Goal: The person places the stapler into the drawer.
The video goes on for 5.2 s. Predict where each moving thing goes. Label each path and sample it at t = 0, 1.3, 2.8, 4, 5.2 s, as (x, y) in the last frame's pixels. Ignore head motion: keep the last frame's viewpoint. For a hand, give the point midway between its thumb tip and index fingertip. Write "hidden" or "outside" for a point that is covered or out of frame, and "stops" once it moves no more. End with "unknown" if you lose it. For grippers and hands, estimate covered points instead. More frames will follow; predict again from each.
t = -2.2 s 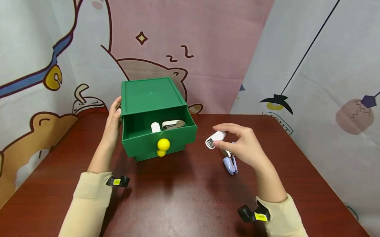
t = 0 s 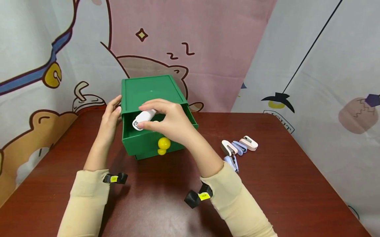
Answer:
white mini stapler: (144, 119) hidden (139, 130) (139, 130) hidden
green drawer with yellow knob: (159, 131) (159, 131) (159, 131) (159, 128) (156, 118)
right hand: (143, 118) (139, 126) (164, 131) (165, 142) (160, 120)

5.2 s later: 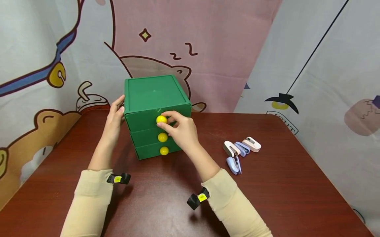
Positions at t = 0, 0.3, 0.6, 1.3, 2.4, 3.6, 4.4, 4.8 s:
green drawer with yellow knob: (160, 136) (160, 136) (160, 136) (161, 137) (164, 149) stops
right hand: (163, 120) (169, 125) (169, 133) (166, 138) (171, 162) (189, 150) (229, 123) (247, 128)

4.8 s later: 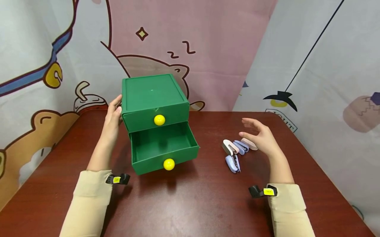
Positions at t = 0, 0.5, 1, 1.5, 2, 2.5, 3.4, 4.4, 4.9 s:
pale pink mini stapler: (249, 144) (249, 144) (250, 142) (248, 136) (234, 127) (216, 128) (177, 134) (179, 146) (179, 146)
right hand: (246, 126) (256, 134) (255, 139) (255, 133) (241, 126) (221, 126) (181, 134) (180, 138) (194, 127)

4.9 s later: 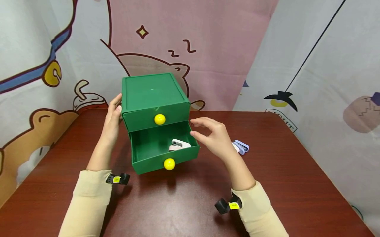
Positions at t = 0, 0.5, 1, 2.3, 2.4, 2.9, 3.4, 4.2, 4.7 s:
light blue mini stapler: (242, 146) (242, 146) (242, 146) (241, 146) (241, 145) (241, 140) (236, 135) (207, 134) (187, 137)
right hand: (195, 127) (219, 127) (239, 134) (244, 146) (245, 145) (246, 139) (240, 134) (211, 134) (191, 137)

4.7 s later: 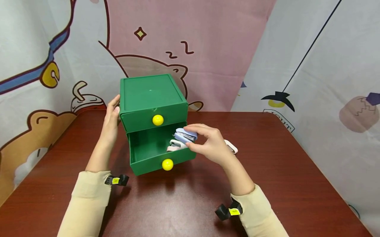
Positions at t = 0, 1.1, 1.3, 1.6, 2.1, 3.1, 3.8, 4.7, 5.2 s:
light blue mini stapler: (185, 137) (157, 144) (157, 148) (157, 152) stops
right hand: (189, 137) (160, 146) (160, 150) (161, 149) (165, 141) (206, 138) (224, 137) (230, 145) (231, 143)

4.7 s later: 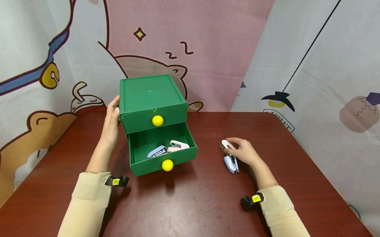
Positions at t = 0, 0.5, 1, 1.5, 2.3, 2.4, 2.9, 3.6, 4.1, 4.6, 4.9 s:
pink and gray mini stapler: (228, 147) (227, 146) (225, 140) (219, 135) (185, 136) (180, 137) (158, 141) (143, 144) (144, 147) stops
right hand: (230, 145) (231, 143) (229, 138) (222, 132) (186, 134) (181, 135) (158, 141) (143, 144) (144, 145) (145, 145) (152, 141)

